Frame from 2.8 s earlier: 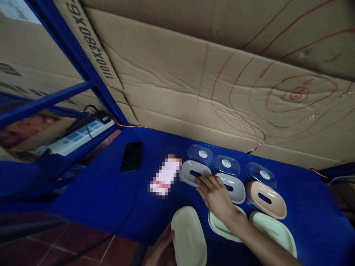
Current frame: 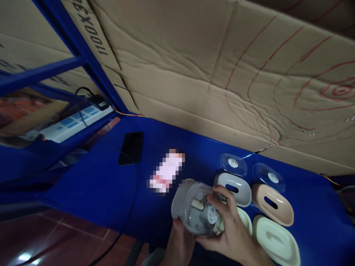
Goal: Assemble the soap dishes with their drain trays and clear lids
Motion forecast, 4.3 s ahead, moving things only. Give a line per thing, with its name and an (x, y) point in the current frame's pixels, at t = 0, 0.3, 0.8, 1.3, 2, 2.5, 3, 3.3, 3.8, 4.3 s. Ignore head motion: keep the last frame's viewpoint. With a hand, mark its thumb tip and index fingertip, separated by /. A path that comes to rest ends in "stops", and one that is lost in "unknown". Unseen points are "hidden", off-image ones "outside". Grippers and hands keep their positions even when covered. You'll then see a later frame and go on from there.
cream soap dish base: (197, 205) (195, 195) hidden hidden hidden hidden hidden hidden hidden hidden
cream soap dish base: (244, 223) (244, 223) (244, 223) (223, 221) (221, 210) (219, 203) (236, 198) (232, 197) hidden hidden
cream soap dish base: (276, 241) (276, 241) (276, 241) (276, 241) (276, 241) (276, 241) (276, 241) (276, 241) (276, 241) (240, 230)
gray drain tray: (192, 205) (193, 195) (202, 154) stops
gray drain tray: (234, 189) (234, 189) (234, 189) (234, 189) (220, 205) (213, 204) (227, 200) (225, 199) (246, 167) (246, 167)
clear lid with sticker: (202, 211) (200, 197) (203, 153) stops
clear lid with sticker: (232, 164) (232, 164) (232, 164) (232, 164) (232, 164) (233, 165) (229, 202) (228, 198) (245, 165) (245, 165)
left hand: (170, 218)/(195, 197) (175, 197)/(194, 186) (186, 206)/(189, 191) (192, 211)/(203, 208) (194, 199)/(210, 198) (192, 196)/(200, 187) (206, 196)/(220, 192) (207, 191)/(219, 188) (212, 202)/(218, 196) (221, 218)/(237, 220)
right hand: (201, 233)/(207, 199) (199, 213)/(204, 182) (204, 172)/(209, 150) (218, 249)/(210, 229) (218, 230)/(206, 211) (230, 175)/(233, 157) (219, 229)/(227, 191) (221, 216)/(226, 184) (251, 220)/(253, 194) outside/(243, 236)

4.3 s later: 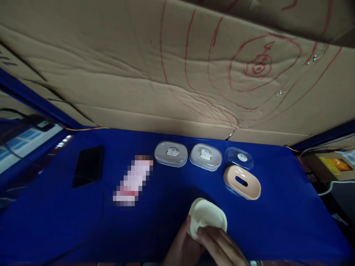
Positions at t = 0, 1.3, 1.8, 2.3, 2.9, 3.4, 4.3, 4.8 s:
cream soap dish base: hidden hidden hidden hidden hidden (151, 209) (136, 238) (132, 249)
cream soap dish base: (207, 219) (203, 199) (202, 205) (239, 172) (238, 167) stops
gray drain tray: (171, 154) (171, 154) (171, 154) (171, 154) (166, 154) (155, 208) (146, 218) (166, 175)
peach drain tray: (242, 183) (202, 201) (200, 206) (238, 171) (242, 166) stops
clear lid with sticker: (240, 157) (217, 195) (208, 209) (243, 171) (244, 164) stops
left hand: (189, 213)/(205, 211) (183, 198)/(196, 188) (185, 205)/(205, 195) (188, 204)/(192, 187) (147, 203)/(161, 188) (122, 212)/(149, 193) (115, 232)/(134, 208) (106, 246)/(125, 219)
right hand: (212, 254)/(206, 226) (219, 207)/(225, 177) (203, 235)/(210, 197) (237, 183)/(243, 162) (166, 169)/(163, 142) (169, 167)/(170, 144) (147, 249)/(145, 203) (148, 252)/(142, 207)

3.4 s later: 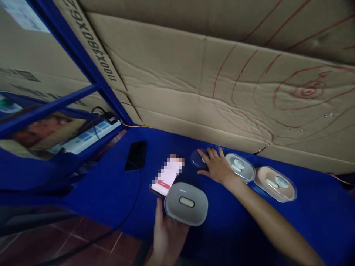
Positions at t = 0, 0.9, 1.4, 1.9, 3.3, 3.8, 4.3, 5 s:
cream soap dish base: (187, 202) (174, 223) (171, 231) (180, 215) (186, 201) stops
cream soap dish base: hidden hidden hidden hidden hidden (215, 212) (207, 226) (224, 221)
gray drain tray: (186, 203) (183, 208) (197, 174) stops
gray drain tray: (240, 168) (240, 168) (240, 168) (240, 168) hidden (215, 212) (230, 190) (231, 188)
clear lid with sticker: (240, 166) (240, 166) (240, 166) (240, 166) (235, 178) (236, 166) stops
left hand: (162, 198)/(182, 188) (157, 213)/(169, 198) (148, 223)/(161, 205) (168, 221)/(164, 202) unknown
right hand: (198, 169)/(201, 148) (183, 235)/(183, 195) (180, 240)/(178, 198) (186, 220)/(180, 200) (229, 198)/(230, 168) (221, 248)/(213, 201) (230, 210)/(228, 183) (248, 209)/(250, 183)

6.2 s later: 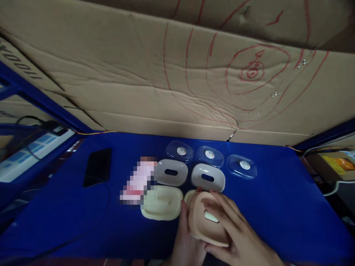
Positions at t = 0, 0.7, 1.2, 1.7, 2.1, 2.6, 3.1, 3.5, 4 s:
cream soap dish base: (161, 202) (161, 202) (161, 202) (161, 202) (161, 202) (157, 207) (146, 232) (150, 225) (159, 205)
cream soap dish base: (211, 216) (214, 230) (231, 225) (238, 226) stops
gray drain tray: (171, 172) (171, 172) (171, 172) (171, 172) (171, 172) (171, 172) (171, 172) (154, 206) (159, 207)
peach drain tray: (210, 219) (241, 189) stops
left hand: (185, 202)/(202, 191) (191, 210)/(204, 197) (150, 229)/(159, 222) (160, 232)/(165, 216) (158, 234)/(161, 218) unknown
right hand: (210, 250)/(205, 211) (224, 261)/(219, 214) (221, 228)/(216, 203) (213, 214)/(204, 202) (201, 179)/(195, 168) (159, 205)/(156, 190) (144, 234)/(140, 218) (156, 221)/(149, 215) (172, 160)/(171, 142)

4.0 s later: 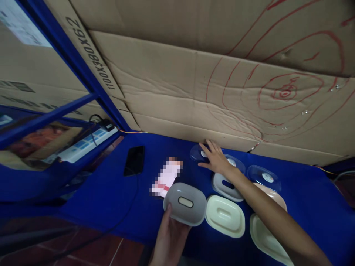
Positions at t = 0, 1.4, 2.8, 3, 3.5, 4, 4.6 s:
cream soap dish base: (185, 202) (193, 201) hidden hidden hidden hidden hidden
cream soap dish base: (225, 216) (225, 216) (224, 210) (205, 212) (199, 205) (201, 201) (204, 195)
gray drain tray: (185, 204) (191, 203) (198, 160) stops
gray drain tray: (227, 187) (227, 187) (227, 187) (227, 187) (219, 188) (201, 204) (203, 199)
clear lid with sticker: (201, 154) (197, 203) (199, 158) stops
clear lid with sticker: (234, 164) (234, 164) (234, 164) (234, 164) (234, 164) (234, 164) (209, 199)
left hand: (176, 205)/(179, 192) (172, 200)/(191, 190) (181, 208)/(189, 200) (191, 216)/(200, 207) (194, 216)/(196, 200) (185, 203)/(200, 195) (190, 194)/(204, 187)
right hand: (198, 163)/(198, 147) (197, 221)/(193, 190) (221, 234)/(213, 219) (211, 236)/(200, 222) (215, 206)/(211, 189) (207, 223)/(197, 202) (213, 212)/(210, 184)

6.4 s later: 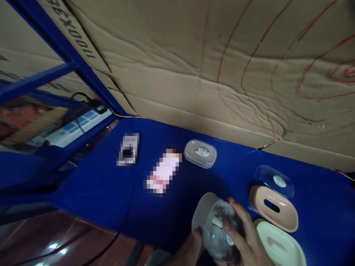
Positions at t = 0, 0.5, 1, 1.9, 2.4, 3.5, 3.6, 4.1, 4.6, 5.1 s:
cream soap dish base: (217, 222) (213, 215) (213, 212) hidden hidden hidden hidden hidden hidden hidden
cream soap dish base: (280, 245) (280, 245) (280, 245) (275, 246) (221, 237) (209, 220) (205, 218) (213, 219) stops
gray drain tray: (213, 222) (210, 219) (211, 213) (235, 170) stops
peach drain tray: (273, 208) (273, 208) (273, 208) (273, 208) (273, 208) (208, 220) (204, 218) (209, 217) (207, 220) (207, 220)
clear lid with sticker: (223, 231) (216, 221) (216, 215) (236, 168) stops
clear lid with sticker: (275, 181) (275, 181) (275, 181) (275, 181) (275, 181) (275, 181) (274, 181) (225, 219) (211, 223) (212, 222)
left hand: (195, 227)/(214, 215) (194, 210)/(213, 203) (195, 201)/(216, 199) (201, 207)/(213, 200) (199, 209)/(216, 201) (185, 200)/(203, 191) (181, 199)/(201, 190) (190, 201)/(206, 191) (188, 206)/(204, 195) (189, 204)/(204, 194)
right hand: (221, 244)/(219, 222) (215, 237)/(215, 211) (213, 233)/(214, 203) (266, 262)/(262, 232) unknown

